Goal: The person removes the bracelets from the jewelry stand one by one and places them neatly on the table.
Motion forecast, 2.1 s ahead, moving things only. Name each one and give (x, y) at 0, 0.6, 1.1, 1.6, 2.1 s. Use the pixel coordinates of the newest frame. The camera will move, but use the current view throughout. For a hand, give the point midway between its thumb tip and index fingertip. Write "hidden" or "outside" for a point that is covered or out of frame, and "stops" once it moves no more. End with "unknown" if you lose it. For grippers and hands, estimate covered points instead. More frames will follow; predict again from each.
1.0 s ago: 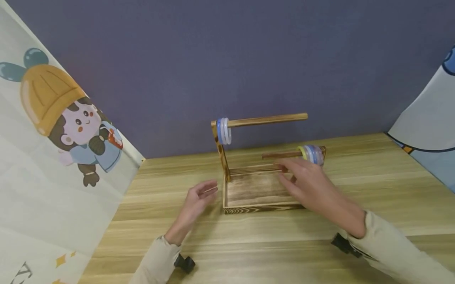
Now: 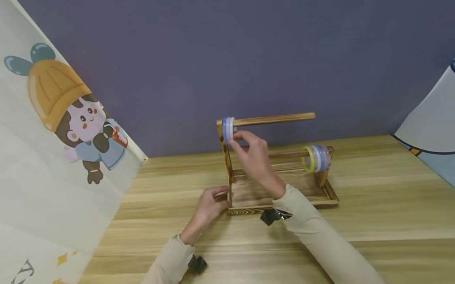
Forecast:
white bracelet: (232, 130) (233, 126) (235, 126) (244, 124) (256, 122)
right hand: (231, 140) (233, 137) (235, 137) (245, 136) (258, 134)

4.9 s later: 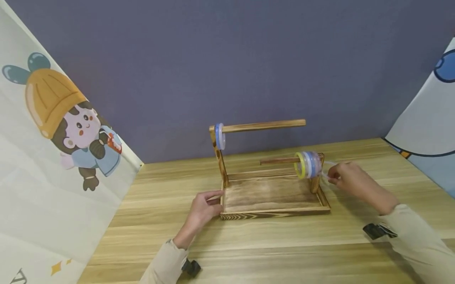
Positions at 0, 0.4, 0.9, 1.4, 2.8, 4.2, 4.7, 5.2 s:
right hand: (333, 182) (333, 187) (333, 189) (334, 188) (330, 148) (240, 142) (227, 140) (226, 143)

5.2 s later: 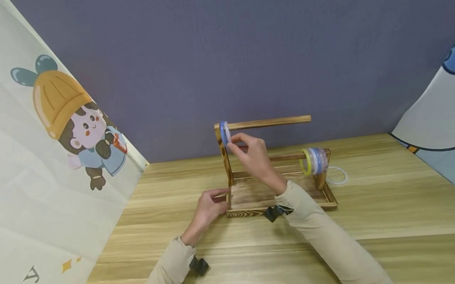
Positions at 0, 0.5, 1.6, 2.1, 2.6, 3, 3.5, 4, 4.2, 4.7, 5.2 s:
pale lavender bracelet: (227, 134) (231, 130) (257, 124) (273, 122) (292, 118) (305, 118) (329, 120) (343, 139) (340, 151) (349, 162) (354, 171)
right hand: (229, 144) (232, 140) (260, 137) (277, 135) (296, 130) (311, 130) (335, 133) (348, 151) (347, 162) (355, 171) (362, 178)

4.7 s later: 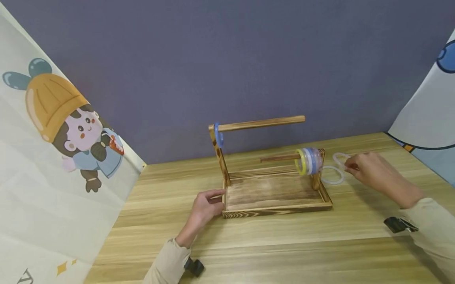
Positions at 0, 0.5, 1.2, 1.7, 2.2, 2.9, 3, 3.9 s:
pale lavender bracelet: (343, 162) (348, 170) (352, 171) stops
right hand: (350, 171) (357, 178) (362, 181) (362, 181) (358, 177) (334, 147) (329, 143) (253, 144)

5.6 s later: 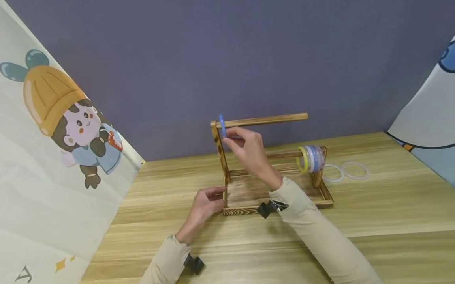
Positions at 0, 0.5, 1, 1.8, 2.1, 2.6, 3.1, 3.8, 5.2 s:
blue bracelet: (223, 126) (235, 123) (251, 124) (274, 121) (283, 120) (300, 118) (326, 123) (351, 138) (376, 165)
right hand: (225, 137) (238, 135) (254, 135) (277, 131) (287, 130) (304, 129) (331, 134) (359, 148) (387, 174)

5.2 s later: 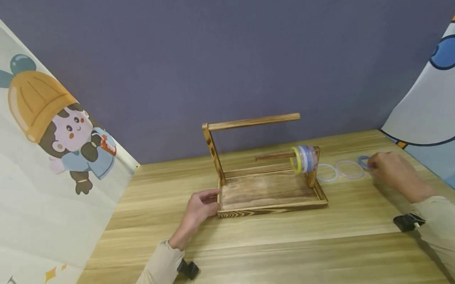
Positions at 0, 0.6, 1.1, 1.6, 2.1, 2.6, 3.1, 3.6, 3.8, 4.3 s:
yellow bracelet: (296, 160) (296, 160) (296, 160) (296, 160) (296, 160) (296, 160) (294, 161) (296, 161) (293, 159) (284, 158)
right hand: (380, 172) (383, 175) (384, 175) (350, 157) (311, 157) (305, 161) (306, 164) (300, 157) (298, 155) (289, 155)

